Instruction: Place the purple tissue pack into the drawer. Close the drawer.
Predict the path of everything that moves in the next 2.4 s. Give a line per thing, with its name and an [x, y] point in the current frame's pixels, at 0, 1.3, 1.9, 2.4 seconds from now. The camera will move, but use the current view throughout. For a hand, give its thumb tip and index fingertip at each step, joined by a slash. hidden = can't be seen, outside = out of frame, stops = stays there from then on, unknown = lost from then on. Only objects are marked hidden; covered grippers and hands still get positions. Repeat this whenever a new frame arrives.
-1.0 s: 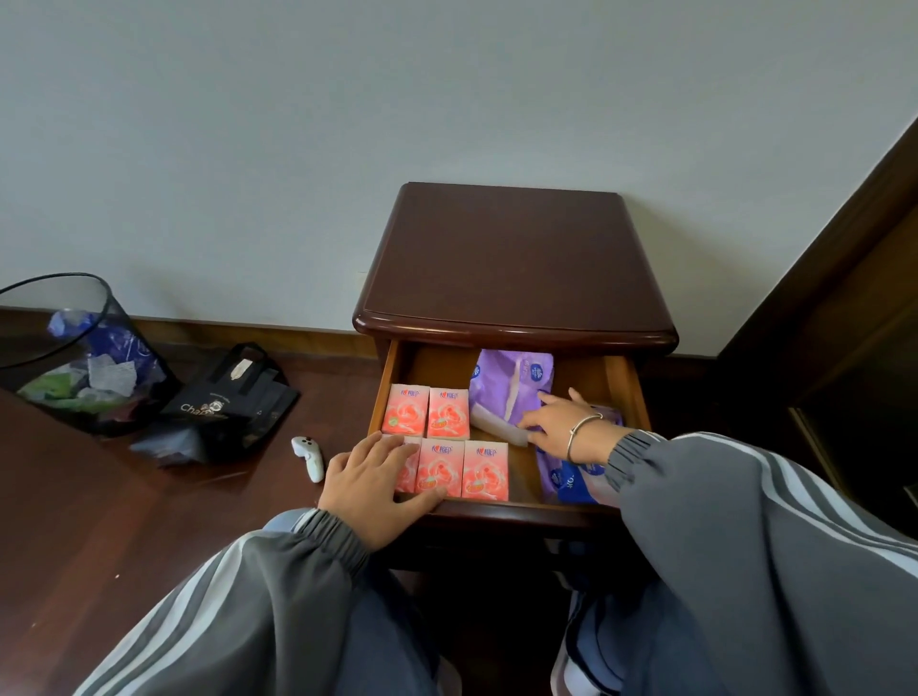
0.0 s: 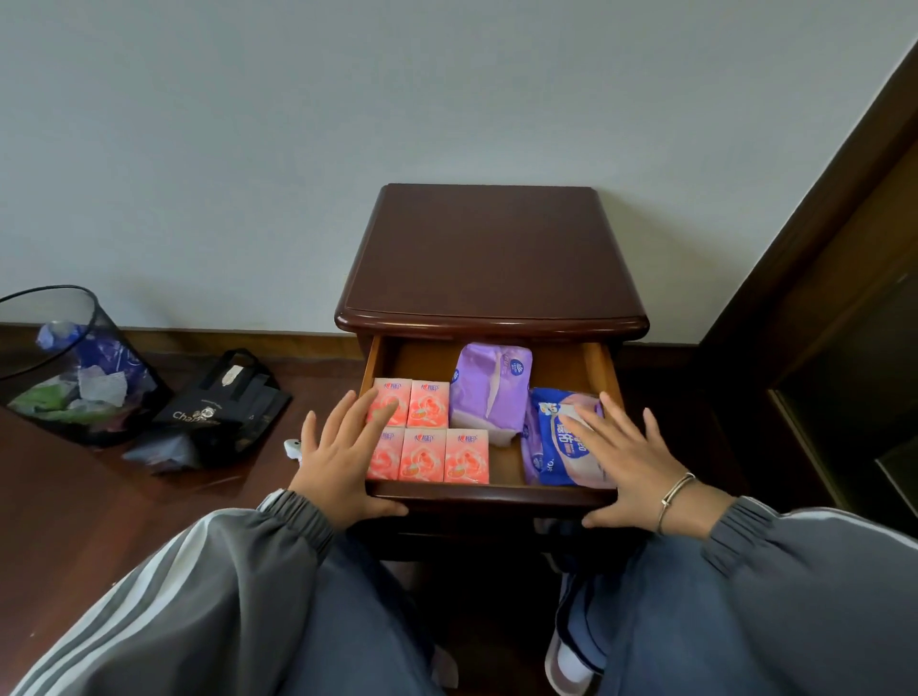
wooden drawer with pink and purple packs: [491, 423] [487, 359] hidden hidden
wooden drawer with blue and green packs: hidden [487, 455] [485, 459] [486, 418]
left hand: [408, 507]/[389, 393] [421, 355]/[395, 307] [401, 493]/[418, 536] [377, 436]/[415, 463]
right hand: [576, 523]/[562, 410] [552, 357]/[581, 302] [586, 490]/[552, 547] [621, 430]/[565, 470]

